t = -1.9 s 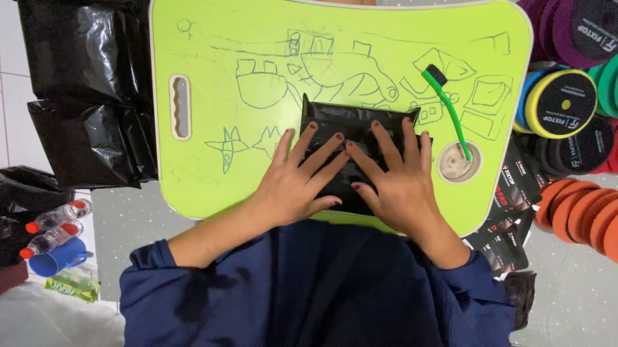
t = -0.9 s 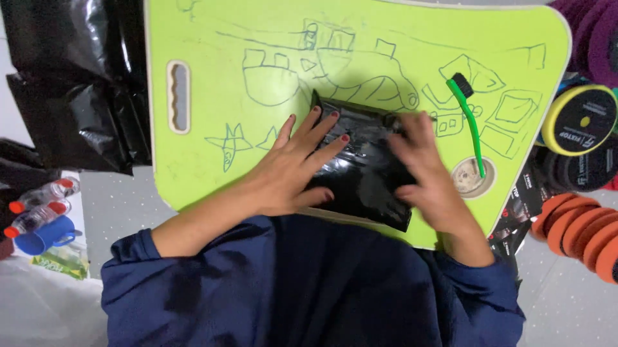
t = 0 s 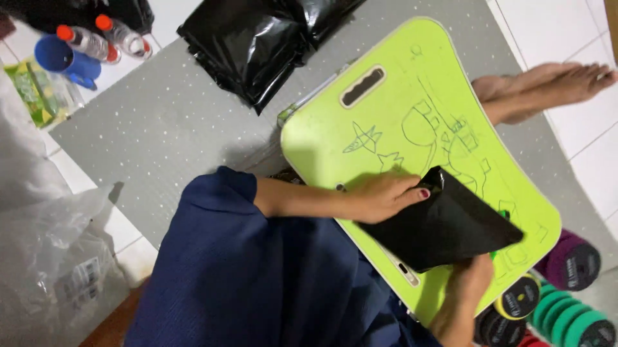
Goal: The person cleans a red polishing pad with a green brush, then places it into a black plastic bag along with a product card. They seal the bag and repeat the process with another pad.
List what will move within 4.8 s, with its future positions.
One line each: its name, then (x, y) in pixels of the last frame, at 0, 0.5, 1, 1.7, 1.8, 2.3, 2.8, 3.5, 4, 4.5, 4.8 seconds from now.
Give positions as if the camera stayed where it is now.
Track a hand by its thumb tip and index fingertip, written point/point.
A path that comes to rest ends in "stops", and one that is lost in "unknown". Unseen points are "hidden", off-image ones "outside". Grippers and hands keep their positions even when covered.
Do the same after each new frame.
black plastic package: (439, 222) (384, 135) outside outside stops
Fixtop polishing pad box: hidden hidden hidden hidden hidden hidden (412, 346) (400, 345) (403, 342) outside outside
left hand: (424, 195)/(411, 200) (363, 133)/(352, 89) (308, 25)/outside (319, 29)/outside (335, 22)/outside (424, 239)/(450, 239) (392, 333)/(406, 340) (381, 315)/(393, 312) (388, 319)/(396, 344) (399, 340)/(403, 342) (405, 346)/(409, 344)
right hand: (458, 244)/(462, 228) (437, 161)/(438, 140) outside outside (372, 3)/outside (399, 278)/(410, 267) (381, 328)/(392, 329) outside (385, 344)/outside (380, 343)/outside (381, 340)/(392, 345)

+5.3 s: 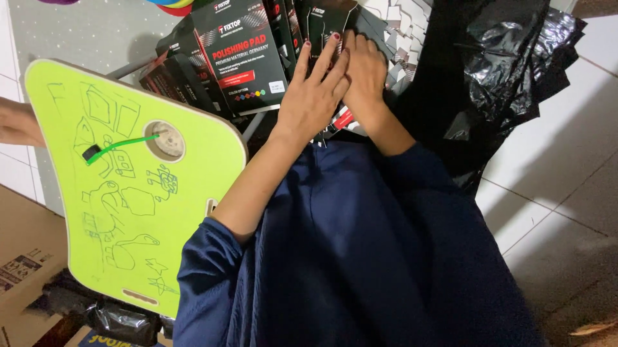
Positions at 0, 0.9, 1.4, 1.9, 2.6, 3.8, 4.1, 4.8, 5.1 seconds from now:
Fixtop polishing pad box: (352, 48) (317, 119) (165, 232) (160, 264) (184, 307) outside outside outside outside
left hand: (342, 86)/(343, 71) (258, 147)/(238, 102) (150, 270)/(122, 248) (152, 297)/(122, 274) outside/(108, 329) outside outside outside outside
right hand: (338, 50)/(346, 42) (378, 131)/(383, 101) (246, 226)/(218, 202) (233, 257)/(203, 268) (192, 287)/(201, 263) (238, 276)/(208, 233) (250, 293)/(208, 267) (241, 340)/outside (233, 346)/outside

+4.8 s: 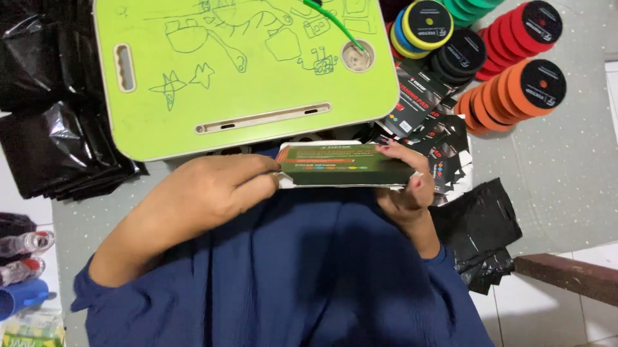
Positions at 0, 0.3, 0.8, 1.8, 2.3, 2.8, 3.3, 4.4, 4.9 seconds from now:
Fixtop polishing pad box: (343, 166) (334, 165) (334, 182) (336, 160) (340, 161) (322, 143) (310, 139) (314, 141) (313, 145)
left hand: (262, 185)/(269, 176) (261, 180)/(277, 177) (267, 223)/(295, 198) (271, 181)/(274, 159) (278, 200)/(292, 187) (271, 183)/(272, 172) (273, 179)/(265, 164) (289, 170)/(284, 172) (288, 176)/(290, 172)
right hand: (370, 171)/(413, 177) (370, 168)/(400, 174) (370, 175)/(403, 181) (376, 167)/(409, 166) (381, 167)/(422, 175) (379, 177)/(416, 154) (372, 180)/(377, 161) (365, 158)/(367, 152) (362, 152)/(366, 148)

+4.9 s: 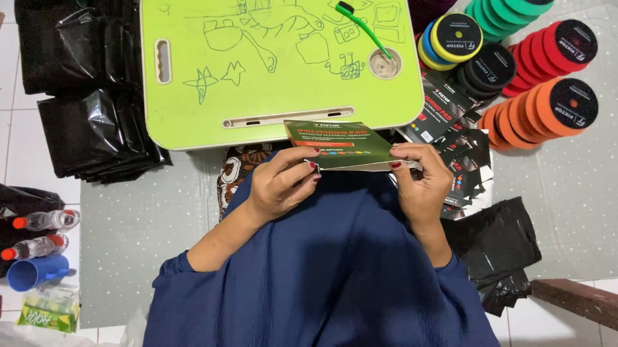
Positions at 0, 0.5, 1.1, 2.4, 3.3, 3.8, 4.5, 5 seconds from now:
Fixtop polishing pad box: (343, 145) (341, 145) (328, 133) (336, 121) (338, 115) (333, 116) (332, 123) (337, 131)
left hand: (316, 172)/(318, 167) (319, 177)/(325, 171) (277, 148)/(277, 150) (297, 159)/(288, 162) (305, 162)/(295, 160) (315, 160)/(290, 149) (297, 159)/(298, 144) (309, 174)/(311, 153)
right hand: (390, 156)/(393, 154) (395, 147)/(395, 147) (375, 167)/(381, 158) (386, 170)/(386, 160) (353, 163)/(371, 142) (340, 161)/(355, 146) (371, 158)/(376, 141) (352, 167)/(386, 142)

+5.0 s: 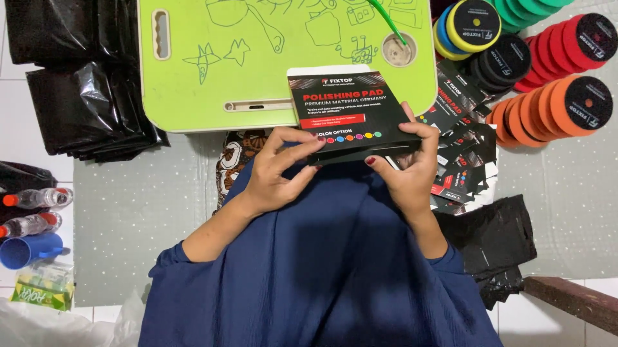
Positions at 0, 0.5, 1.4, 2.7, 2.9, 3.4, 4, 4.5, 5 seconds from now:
Fixtop polishing pad box: (350, 116) (357, 129) (349, 138) (360, 126) (356, 109) (325, 20) outside outside outside
left hand: (318, 162)/(322, 141) (309, 165)/(306, 139) (316, 175)/(317, 153) (310, 166)/(307, 142) (300, 150)/(300, 120) (289, 71)/(274, 30) (271, 4)/outside (260, 8)/outside (267, 20)/outside
right hand: (364, 155)/(402, 129) (366, 164)/(398, 139) (374, 154)/(374, 155) (433, 167)/(461, 125) (411, 157)/(436, 94) (364, 75)/(385, 57) outside (324, 8)/(330, 1) (343, 32)/outside

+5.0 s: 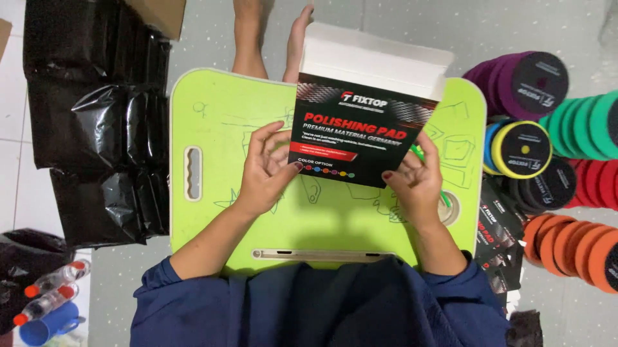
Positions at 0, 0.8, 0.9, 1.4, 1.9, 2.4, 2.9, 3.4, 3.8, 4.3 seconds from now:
Fixtop polishing pad box: (359, 125) (320, 189) (324, 190) (305, 232) (347, 165) (316, 113) (316, 112) (309, 147) (344, 216) (428, 264)
left hand: (301, 166)/(281, 124) (276, 156)/(283, 129) (279, 157)/(286, 129) (313, 173)/(324, 177) (274, 140)/(306, 144) (285, 136)/(279, 110) (286, 139)/(274, 109) (258, 169)/(255, 127) (316, 259)/(328, 222) (510, 305)/(537, 281)
right hand: (385, 172)/(422, 130) (388, 190)/(410, 154) (383, 188)/(396, 162) (383, 204)/(384, 139) (395, 150)/(402, 147) (366, 163)/(385, 117) (361, 168)/(378, 122) (385, 146)/(405, 113) (417, 198)/(452, 165) (503, 271)/(526, 255)

